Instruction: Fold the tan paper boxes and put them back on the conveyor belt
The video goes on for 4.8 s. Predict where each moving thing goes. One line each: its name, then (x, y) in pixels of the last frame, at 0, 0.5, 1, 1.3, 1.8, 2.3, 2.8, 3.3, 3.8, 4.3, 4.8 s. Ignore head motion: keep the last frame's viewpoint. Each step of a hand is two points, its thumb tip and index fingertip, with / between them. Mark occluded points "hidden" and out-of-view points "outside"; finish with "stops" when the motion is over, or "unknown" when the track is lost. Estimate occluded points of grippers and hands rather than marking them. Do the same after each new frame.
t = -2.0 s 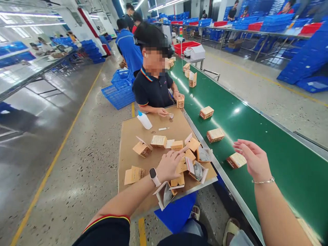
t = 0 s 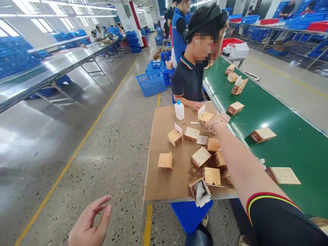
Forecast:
tan paper box: (200, 192) (200, 192) (195, 193) (194, 188) (161, 183) (164, 181) (163, 179) (161, 180) (157, 176) (150, 171) (150, 171)
tan paper box: (237, 180) (237, 180) (237, 180) (237, 180) (237, 180) (237, 180) (237, 180) (237, 180) (238, 182) (174, 201) (176, 189)
left hand: (108, 206)/(107, 200) (102, 232)/(102, 233) outside/(128, 245) (134, 233)/(145, 223) (162, 194)/(172, 184) (162, 187)/(168, 178) (166, 184)/(171, 182) (167, 178)/(167, 173) (160, 181)/(159, 165) (167, 206)/(173, 188) (172, 193)/(179, 182)

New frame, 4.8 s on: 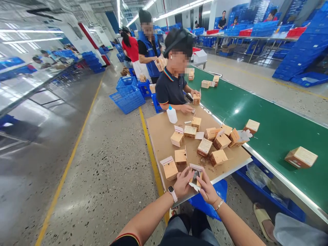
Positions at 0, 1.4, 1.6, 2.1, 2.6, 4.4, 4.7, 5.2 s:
tan paper box: (195, 178) (197, 177) (196, 177) (197, 176) (201, 174) (201, 176) (195, 164) (196, 165)
tan paper box: (237, 137) (237, 137) (237, 137) (237, 137) (237, 137) (237, 137) (237, 137) (254, 157)
left hand: (192, 184)/(194, 173) (199, 168)/(197, 168) (199, 168)/(198, 168) (201, 180)/(195, 171) (200, 181)/(201, 174) (202, 186)/(196, 169) (198, 173)/(188, 160) (195, 205)/(193, 195)
right hand: (197, 192)/(195, 179) (200, 169)/(199, 169) (199, 169)/(199, 170) (202, 178)/(201, 170) (198, 177)/(201, 168) (210, 174)/(208, 173) (229, 158)/(243, 158) (239, 160)/(264, 163)

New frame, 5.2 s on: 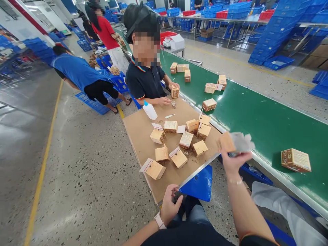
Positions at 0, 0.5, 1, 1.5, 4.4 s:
tan paper box: (231, 143) (175, 181) (168, 179) (169, 177) hidden
left hand: (181, 196)/(179, 187) (179, 188)/(172, 177) (168, 187)/(169, 179) (168, 182)/(167, 179) unknown
right hand: (218, 147)/(240, 146) (179, 198)/(183, 187) (174, 187)/(170, 180) (169, 179)/(170, 176) (265, 111)/(275, 109)

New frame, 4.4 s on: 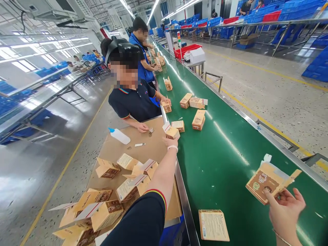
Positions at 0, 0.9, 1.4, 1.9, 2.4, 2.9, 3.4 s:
tan paper box: (266, 183) (224, 178) (228, 192) (234, 208) (149, 138) (147, 142) (147, 142)
tan paper box: (199, 120) (199, 120) (199, 120) (199, 120) (199, 120) (217, 158) (220, 185)
right hand: (260, 186)/(288, 188) (221, 195)/(227, 181) (232, 196)/(233, 196) (241, 201)/(242, 198) (220, 160)/(224, 159) (218, 163)/(222, 149) (221, 198)/(225, 184)

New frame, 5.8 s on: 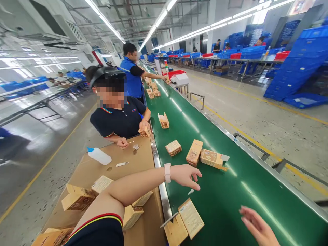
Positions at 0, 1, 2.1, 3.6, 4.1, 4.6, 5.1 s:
tan paper box: (212, 159) (227, 194) (238, 205) (268, 232) (180, 150) (169, 159) (161, 167)
tan paper box: (194, 152) (194, 152) (194, 152) (194, 152) (194, 152) (249, 243) (242, 215)
left hand: (200, 193)/(202, 179) (230, 220)/(222, 183) (238, 218)/(245, 199) outside/(281, 237) (183, 161)/(177, 154) unknown

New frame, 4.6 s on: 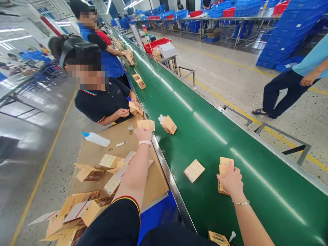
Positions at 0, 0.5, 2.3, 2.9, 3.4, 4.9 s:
tan paper box: (166, 134) (159, 143) (159, 143) (159, 143) (159, 143) hidden
tan paper box: (225, 176) (223, 161) (238, 195) (251, 202) (260, 207) hidden
tan paper box: (194, 171) (194, 171) (194, 171) (194, 171) (215, 206) (163, 63)
right hand: (217, 171)/(229, 161) (223, 166)/(225, 153) unknown

